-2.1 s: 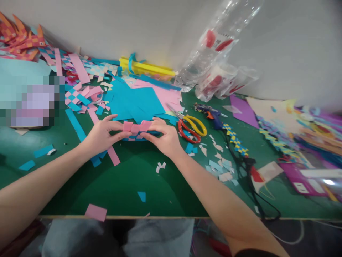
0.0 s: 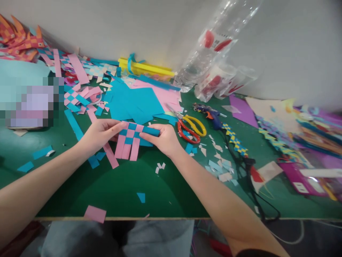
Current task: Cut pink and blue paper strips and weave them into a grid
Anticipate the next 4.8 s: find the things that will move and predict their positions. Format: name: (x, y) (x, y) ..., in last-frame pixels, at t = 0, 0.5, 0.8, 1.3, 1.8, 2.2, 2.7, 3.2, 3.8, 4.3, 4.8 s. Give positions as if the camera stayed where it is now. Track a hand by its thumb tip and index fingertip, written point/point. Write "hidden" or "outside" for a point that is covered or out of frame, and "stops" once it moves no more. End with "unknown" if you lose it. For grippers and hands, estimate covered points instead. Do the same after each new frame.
pink and blue woven paper grid: (133, 137) (134, 132) (134, 133) (134, 135) (136, 139) (134, 136) (132, 136) (130, 147) (136, 124) stops
right hand: (138, 134)/(142, 136) (142, 129)/(143, 131) (141, 131)/(142, 133) (143, 128)/(142, 127) (140, 133)/(139, 130) (140, 131)/(139, 128) (142, 130)/(141, 115) (138, 137)/(136, 131) (147, 126)/(151, 126) (144, 130)/(149, 125) (142, 132)/(145, 128)

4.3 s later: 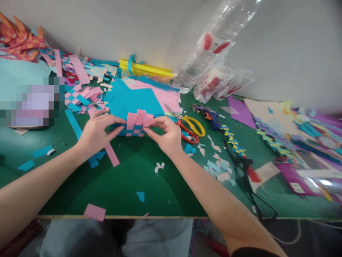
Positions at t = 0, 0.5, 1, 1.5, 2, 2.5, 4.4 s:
left hand: (124, 127)/(126, 126) (126, 134)/(127, 126) (126, 130)/(127, 124) (123, 130)/(127, 126) (124, 130)/(124, 129) (125, 132)/(126, 116) (128, 126)/(131, 122)
right hand: (144, 130)/(149, 125) (142, 132)/(145, 128) (142, 132)/(144, 130) (143, 131)/(145, 131) (141, 134)/(144, 131) (140, 135)/(144, 132) (139, 132)/(139, 131)

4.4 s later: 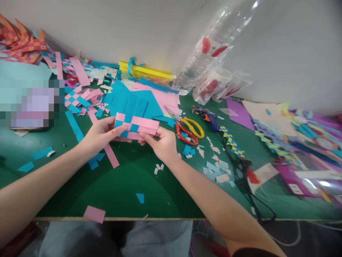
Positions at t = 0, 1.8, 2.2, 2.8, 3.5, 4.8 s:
pink and blue woven paper grid: (132, 123) (124, 130) (125, 129) (123, 131) (125, 130) (126, 125)
right hand: (139, 134)/(139, 132) (136, 142)/(137, 146) (136, 142)/(136, 145) (136, 142)/(134, 142) (131, 146)/(141, 154) (134, 142)/(131, 142)

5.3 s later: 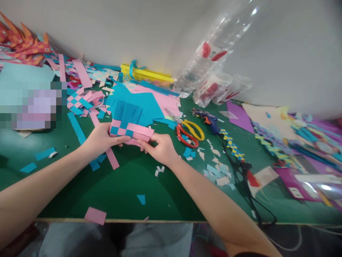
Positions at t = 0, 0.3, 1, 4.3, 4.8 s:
pink and blue woven paper grid: (128, 126) (126, 128) (124, 126) (132, 137) (135, 140)
left hand: (131, 140)/(125, 137) (132, 142)/(127, 140) (131, 138)/(126, 136) (130, 136)/(125, 143) (134, 142)/(134, 141)
right hand: (137, 142)/(140, 148) (138, 142)/(140, 145) (142, 138)/(145, 139) (138, 141)/(138, 142) (140, 140)/(142, 142)

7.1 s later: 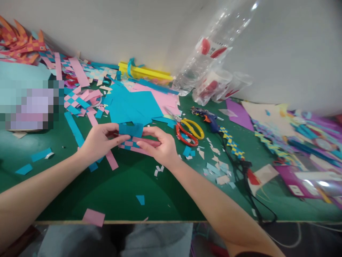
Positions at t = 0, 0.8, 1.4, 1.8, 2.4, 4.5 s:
pink and blue woven paper grid: (133, 138) (125, 132) (124, 131) (131, 124) (132, 124) (134, 128)
left hand: (129, 136)/(124, 139) (128, 136)/(118, 140) (127, 134)/(107, 141) (127, 131)/(125, 123) (128, 131)/(126, 131) unknown
right hand: (137, 142)/(138, 134) (137, 140)/(139, 136) (139, 136)/(139, 133) (144, 131)/(145, 130) (144, 133)/(145, 128) (142, 133)/(144, 135)

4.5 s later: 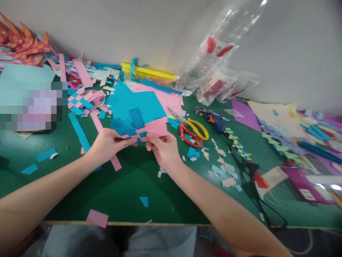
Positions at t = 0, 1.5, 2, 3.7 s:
right hand: (146, 133)/(148, 136) (146, 134)/(146, 134) (156, 131)/(147, 132) (145, 135)/(146, 128)

